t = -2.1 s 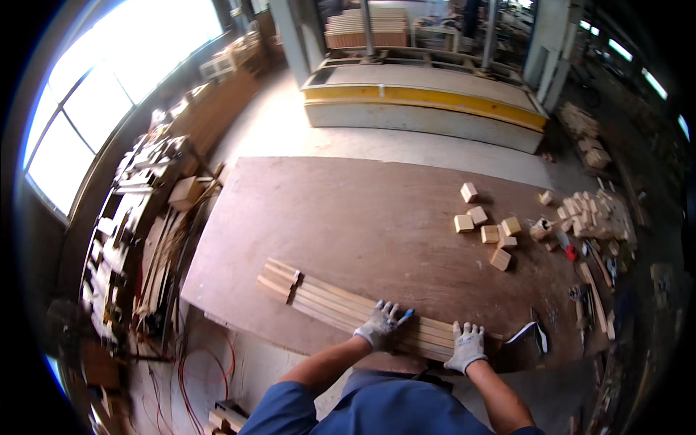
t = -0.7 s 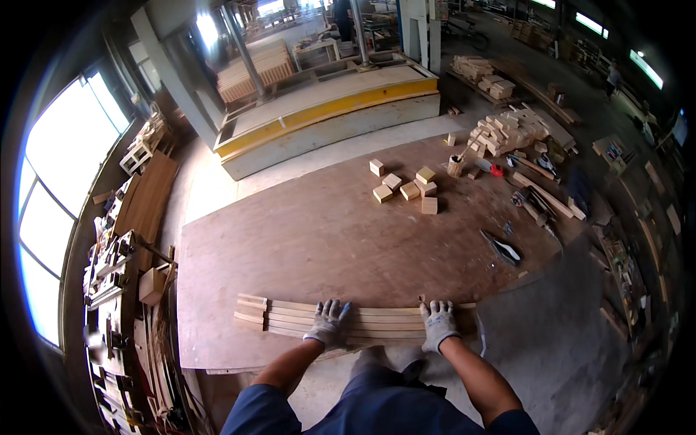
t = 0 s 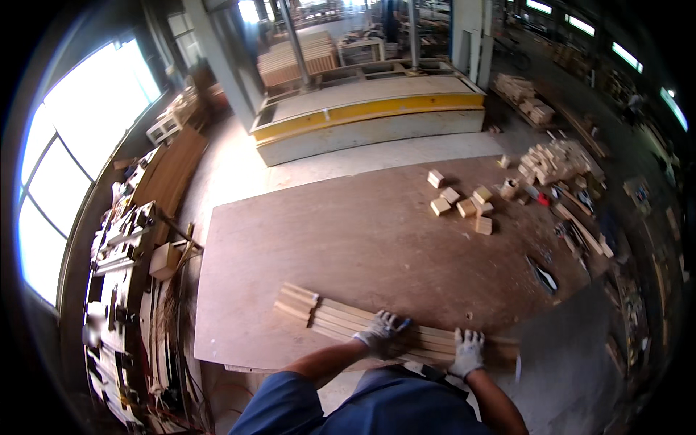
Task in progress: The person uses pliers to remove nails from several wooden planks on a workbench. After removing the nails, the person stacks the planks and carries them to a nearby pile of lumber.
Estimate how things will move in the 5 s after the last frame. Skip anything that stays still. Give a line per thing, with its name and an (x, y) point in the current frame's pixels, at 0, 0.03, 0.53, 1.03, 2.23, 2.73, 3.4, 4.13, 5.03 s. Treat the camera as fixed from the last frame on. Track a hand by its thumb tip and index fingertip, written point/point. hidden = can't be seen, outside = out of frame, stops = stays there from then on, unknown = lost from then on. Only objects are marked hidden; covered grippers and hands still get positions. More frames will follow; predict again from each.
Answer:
narrow bundle of notched wooden planks: (389, 349) (390, 349) (409, 320) stops
wide bundle of notched wooden planks: (395, 331) (396, 331) (422, 307) stops
left hand: (400, 353)/(407, 319) (401, 352)/(411, 320) (426, 328)/(447, 305) (433, 322)/(446, 305) stops
right hand: (443, 364)/(459, 329) (443, 366)/(462, 332) (446, 371)/(482, 341) stops

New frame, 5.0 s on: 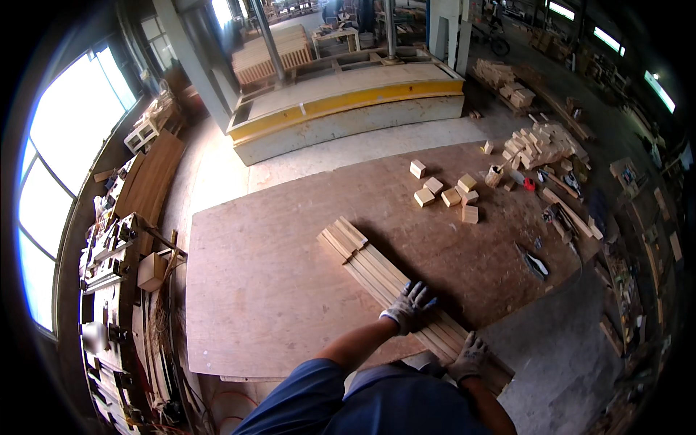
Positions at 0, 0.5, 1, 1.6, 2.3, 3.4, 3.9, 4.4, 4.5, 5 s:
narrow bundle of notched wooden planks: (401, 314) (398, 321) (401, 325) (401, 328) (395, 331) (391, 337) (386, 327) (403, 362) (406, 372) (459, 396)
wide bundle of notched wooden planks: (414, 302) (412, 309) (414, 308) (415, 309) (417, 313) (429, 314) (524, 391) outside outside outside
left hand: (428, 320)/(438, 298) (416, 323)/(436, 302) (408, 336)/(423, 325) (409, 335)/(423, 326) (403, 344)/(416, 331) (410, 349)/(418, 341) (395, 340)/(401, 330) (395, 370)/(397, 357) (404, 378)/(406, 375) (459, 407)/(454, 398)
right hand: (439, 362)/(475, 331) (444, 369)/(475, 334) (439, 368)/(474, 334) (468, 366)/(482, 357) (473, 371)/(482, 367) (427, 332)/(443, 313) (509, 397)/(530, 387) outside outside outside

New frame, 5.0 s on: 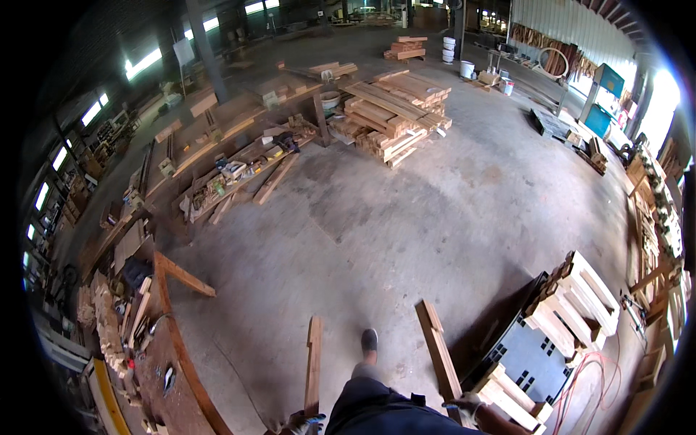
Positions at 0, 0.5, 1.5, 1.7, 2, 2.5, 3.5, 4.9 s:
narrow bundle of notched wooden planks: (311, 418) (313, 352) (379, 250) (384, 239) (400, 193) (412, 168) (443, 128) (437, 117)
wide bundle of notched wooden planks: (457, 405) (458, 359) (500, 267) (500, 255) (502, 248) (502, 212) (513, 152) (480, 121)
left hand: (322, 415)/(319, 416) (329, 355)/(316, 356) (390, 253)/(374, 263) (394, 247)/(377, 251) (407, 199)/(395, 203) (417, 176)/(407, 176) (447, 134)/(441, 138) (440, 122)/(436, 128)
right hand: (442, 404)/(455, 401) (446, 372)/(459, 377) (489, 260)/(497, 272) (492, 249)/(499, 263) (499, 248)/(507, 260) (497, 209)/(503, 224) (511, 152)/(517, 157) (487, 122)/(487, 124)

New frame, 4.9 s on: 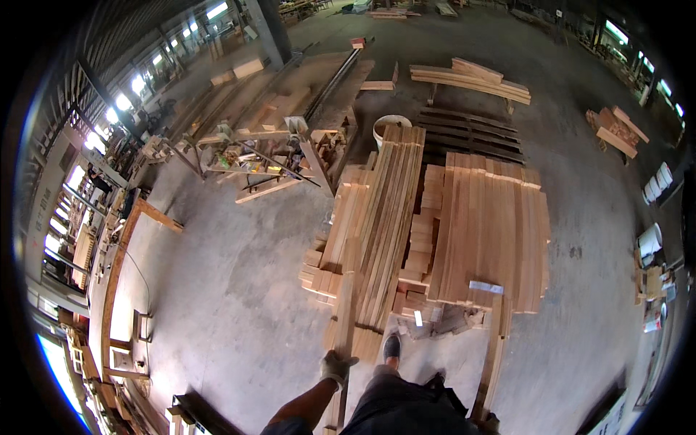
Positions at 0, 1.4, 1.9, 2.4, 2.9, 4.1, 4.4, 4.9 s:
narrow bundle of notched wooden planks: (341, 359) (359, 257) stops
wide bundle of notched wooden planks: (482, 405) (452, 361) (463, 359) (426, 260) (412, 244) (393, 258) stops
white strip of tape: hidden hidden hidden hidden (417, 369) (367, 349) (368, 345) (353, 357)
left hand: (358, 361)/(342, 360) (365, 255)/(359, 250) (402, 304)/(387, 294) (444, 348)/(438, 344) (403, 349)/(391, 336) (356, 361)/(351, 364) (372, 349)/(358, 345) (348, 353)/(343, 358)
right hand: (470, 423)/(481, 416) (457, 421)/(474, 413) (454, 375)/(472, 368) (413, 254)/(427, 257) (398, 243)/(424, 235) (416, 319)/(415, 316) (455, 376)/(456, 372) (454, 386)/(457, 383)

